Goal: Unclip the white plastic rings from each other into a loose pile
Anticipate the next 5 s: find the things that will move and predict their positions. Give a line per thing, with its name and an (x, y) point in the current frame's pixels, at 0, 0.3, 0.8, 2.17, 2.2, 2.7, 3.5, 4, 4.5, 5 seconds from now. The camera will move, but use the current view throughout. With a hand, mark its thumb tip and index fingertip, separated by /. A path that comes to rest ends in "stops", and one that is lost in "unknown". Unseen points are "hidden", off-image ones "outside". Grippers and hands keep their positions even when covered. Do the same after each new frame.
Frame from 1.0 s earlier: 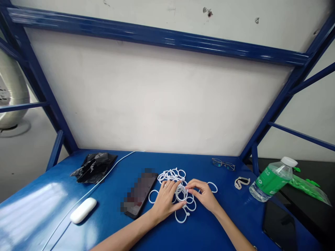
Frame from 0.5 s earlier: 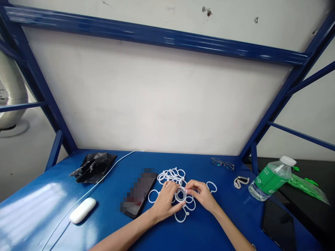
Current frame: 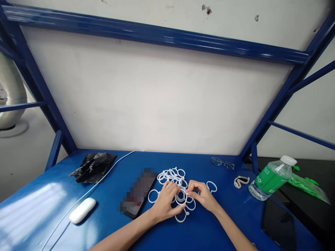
white plastic ring: (181, 197) (201, 193) hidden hidden hidden hidden hidden hidden hidden hidden
white plastic ring: hidden hidden hidden (182, 188) (182, 188) (182, 194) (181, 196) hidden hidden hidden
left hand: (184, 203)/(183, 192) (181, 194)/(180, 182) (177, 188)/(177, 177) (183, 197)/(182, 194) (183, 197)/(182, 194) (186, 202)/(184, 188) (184, 202)/(183, 192) (177, 188)/(177, 177) (177, 189)/(180, 178) (179, 190)/(181, 190)
right hand: (187, 192)/(188, 195) (195, 178)/(192, 180) (196, 190)/(190, 186) (190, 182)/(184, 182) (189, 183)/(184, 183) (186, 187)/(184, 189) (185, 189)/(184, 193) (205, 181)/(204, 173) (190, 184)/(183, 177) (186, 190)/(182, 182)

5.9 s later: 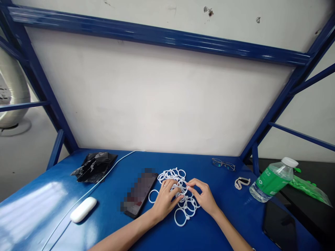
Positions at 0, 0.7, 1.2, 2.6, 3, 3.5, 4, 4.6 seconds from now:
pile of white plastic rings: (180, 187) (180, 187) (180, 187) (181, 188) (200, 194) (203, 190) stops
smartphone with stopwatch display: (140, 193) (140, 193) (140, 193) (140, 193) (140, 193) (140, 193) (142, 191) (142, 219)
white plastic ring: hidden hidden hidden hidden (173, 193) (178, 194) (176, 214) (182, 215)
left hand: (182, 194)/(181, 192) (179, 191)/(182, 187) (175, 192)/(181, 188) (160, 195)/(162, 197) (168, 197)/(171, 197) (176, 199)/(176, 202) (148, 202)/(139, 181) (150, 230)/(142, 202)
right hand: (188, 186)/(186, 188) (190, 183)/(188, 185) (193, 182)/(191, 185) (173, 193)/(169, 182) (190, 194)/(186, 181) (181, 194)/(176, 191) (180, 208)/(176, 209) (187, 212)/(186, 211)

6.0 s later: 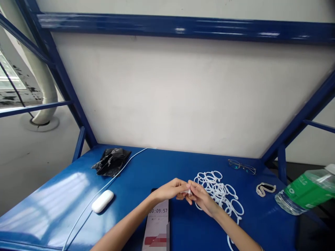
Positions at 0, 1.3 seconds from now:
white plastic ring: (188, 191) (192, 198)
left hand: (193, 184)/(186, 197) (191, 200)/(190, 197)

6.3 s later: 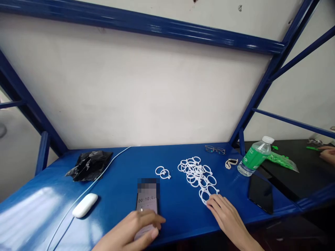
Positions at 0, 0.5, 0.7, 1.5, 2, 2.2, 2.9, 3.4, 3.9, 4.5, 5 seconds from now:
white plastic ring: hidden (166, 170) (167, 170) (175, 177) (166, 172) (166, 171) hidden hidden hidden hidden hidden
white plastic ring: hidden hidden hidden hidden hidden (183, 165) (170, 179) (172, 179) (165, 171) (166, 171) hidden
white plastic ring: hidden hidden hidden hidden hidden hidden hidden hidden hidden (178, 172) (171, 185)
right hand: (210, 205)/(205, 206) (172, 172)/(170, 172) (173, 167)/(171, 164) (174, 172)/(185, 182) (183, 163)/(183, 164) (183, 161)/(183, 165) (173, 174)/(176, 184) (176, 176)/(184, 186) (186, 163)/(184, 162) (180, 167)/(175, 170) (169, 183)/(169, 181)

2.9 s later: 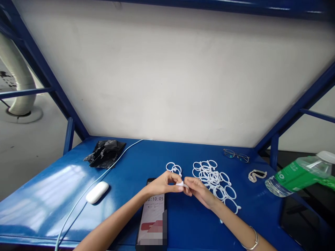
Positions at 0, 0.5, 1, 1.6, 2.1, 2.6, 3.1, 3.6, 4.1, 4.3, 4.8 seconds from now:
white plastic ring: (181, 185) (184, 186) (176, 173) (177, 173) hidden hidden hidden hidden hidden hidden hidden
white plastic ring: hidden hidden hidden (190, 176) (181, 191) (188, 192) (184, 179) (178, 173) hidden hidden hidden
white plastic ring: hidden hidden hidden hidden hidden hidden hidden (194, 168) (177, 181) (181, 182) (188, 193)
left hand: (184, 188)/(182, 191) (184, 188)/(180, 194) (177, 173)/(176, 175) (181, 177)/(182, 173) (188, 188)/(183, 189) (188, 190)/(186, 201) (184, 179)/(180, 190) (177, 174)/(179, 174) (182, 173)/(182, 180) (185, 181)/(184, 187) (186, 192)/(181, 201)
right hand: (186, 180)/(187, 191) (189, 182)/(197, 196) (200, 166)/(198, 165) (193, 171)/(187, 172) (180, 187)/(179, 185) (186, 179)/(190, 189) (188, 175)/(185, 176) (195, 169)/(193, 173) (185, 182)/(180, 180) (184, 182)/(184, 182) (193, 191)/(195, 198)

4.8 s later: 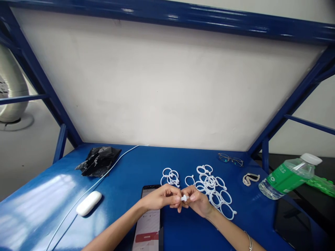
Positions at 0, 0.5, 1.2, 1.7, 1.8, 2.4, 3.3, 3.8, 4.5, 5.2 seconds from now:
white plastic ring: (184, 199) (173, 188) hidden hidden hidden hidden hidden hidden hidden hidden
white plastic ring: (190, 181) (190, 181) (177, 188) (182, 200) (182, 201) (173, 182) hidden hidden hidden hidden
white plastic ring: hidden hidden hidden (202, 170) (202, 170) (201, 169) (174, 187) (182, 196) (178, 189) (174, 183)
left hand: (182, 198)/(177, 208) (176, 180)/(174, 187) (179, 185)/(176, 188) (184, 206)/(178, 209) (184, 209)/(178, 211) (174, 180)/(173, 186) (179, 182)/(178, 187) (183, 196)/(181, 200) (182, 192)/(178, 197) (171, 181)/(176, 182)
right hand: (188, 197)/(191, 204) (191, 175)/(191, 178) (180, 184)/(179, 187) (184, 190)/(187, 205) (185, 189)/(189, 207) (201, 168)/(198, 169) (181, 191)/(176, 192) (183, 193)/(182, 190) (184, 186)/(182, 185) (194, 173)/(194, 172)

